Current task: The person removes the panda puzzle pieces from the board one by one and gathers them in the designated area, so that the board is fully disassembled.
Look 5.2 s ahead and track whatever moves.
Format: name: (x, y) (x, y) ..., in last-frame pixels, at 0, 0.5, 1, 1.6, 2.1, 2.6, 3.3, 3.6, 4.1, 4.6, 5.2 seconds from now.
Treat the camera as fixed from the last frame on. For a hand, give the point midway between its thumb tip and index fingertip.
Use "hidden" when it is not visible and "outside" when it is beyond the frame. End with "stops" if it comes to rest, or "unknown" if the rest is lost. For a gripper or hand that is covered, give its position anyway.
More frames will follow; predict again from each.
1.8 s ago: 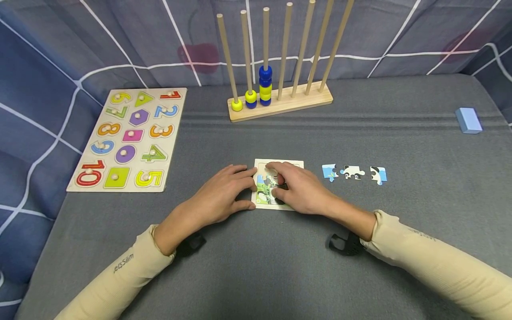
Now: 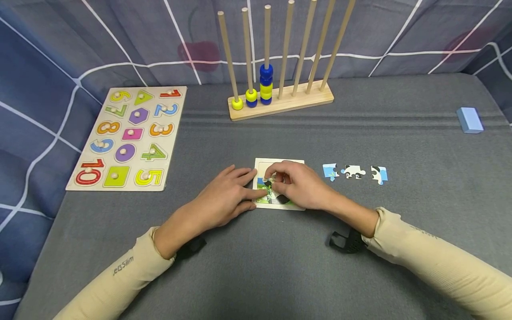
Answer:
blue and green puzzle piece: (265, 183) (264, 183) (264, 184) (266, 180) (267, 181) (282, 183) (317, 190) (329, 192) (331, 193) stops
right hand: (268, 184) (268, 181) (268, 183) (268, 179) (271, 181) (286, 182) (323, 190) (335, 192) stops

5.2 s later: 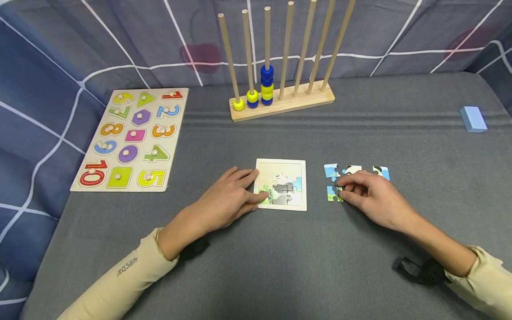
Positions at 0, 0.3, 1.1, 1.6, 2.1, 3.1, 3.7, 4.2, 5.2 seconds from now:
black and white puzzle piece: (281, 181) (281, 181) (281, 181) (281, 181) (280, 182) (279, 182) (280, 184) (280, 184) (322, 189)
right hand: (338, 192) (337, 191) (293, 185) (278, 179) (277, 183) (278, 180) (280, 179) (280, 179) (326, 185)

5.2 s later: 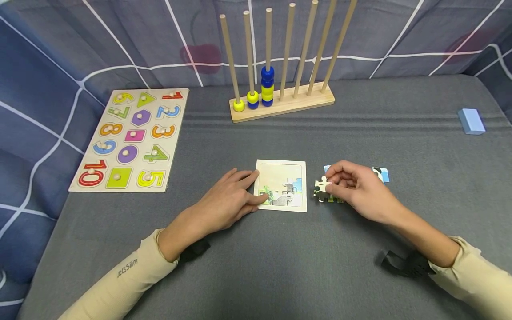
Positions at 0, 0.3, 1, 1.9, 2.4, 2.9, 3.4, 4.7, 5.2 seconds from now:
black and white puzzle piece: (322, 189) (346, 191) (356, 196) stops
right hand: (326, 186) (350, 187) (360, 192) (351, 195) (311, 194) (291, 186) (289, 187) (293, 184) (293, 183)

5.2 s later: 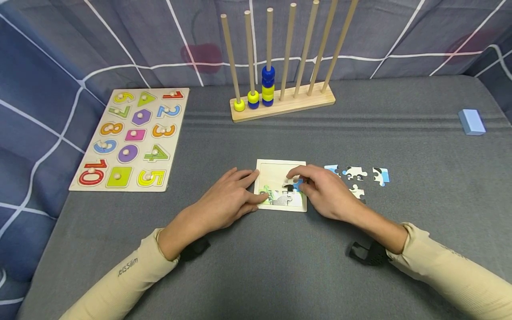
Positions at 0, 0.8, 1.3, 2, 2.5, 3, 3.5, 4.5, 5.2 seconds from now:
blue, black and white puzzle piece: (293, 185) (293, 185) (293, 186) (304, 186) (342, 190) (381, 195) stops
right hand: (293, 183) (294, 184) (293, 185) (303, 185) (341, 189) (379, 193) (382, 196) (378, 194) (342, 194)

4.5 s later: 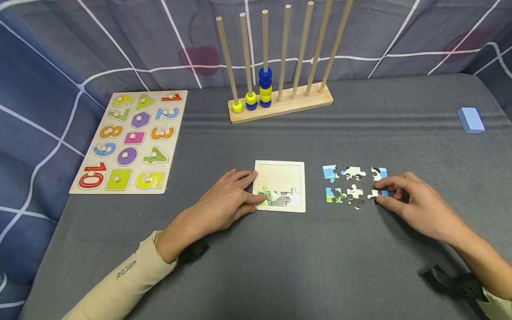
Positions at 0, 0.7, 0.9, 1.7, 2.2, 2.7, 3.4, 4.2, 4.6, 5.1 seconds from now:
green corner puzzle piece: (266, 197) (266, 197) (266, 197) (266, 197) (264, 197) (264, 196) (263, 198) (264, 198) (270, 197) (304, 206)
right hand: (376, 194) (340, 194) (318, 198) (266, 195) (265, 196) (266, 196) (265, 195) (265, 194) (271, 193) (306, 203)

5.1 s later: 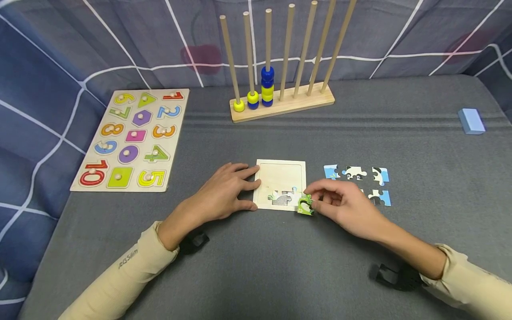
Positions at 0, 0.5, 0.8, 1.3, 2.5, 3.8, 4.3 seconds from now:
green corner puzzle piece: (306, 205) (332, 215) (337, 220) (337, 219) (337, 219) hidden hidden
right hand: (307, 202) (338, 212) (340, 217) (338, 219) (331, 215) (274, 198) (275, 198)

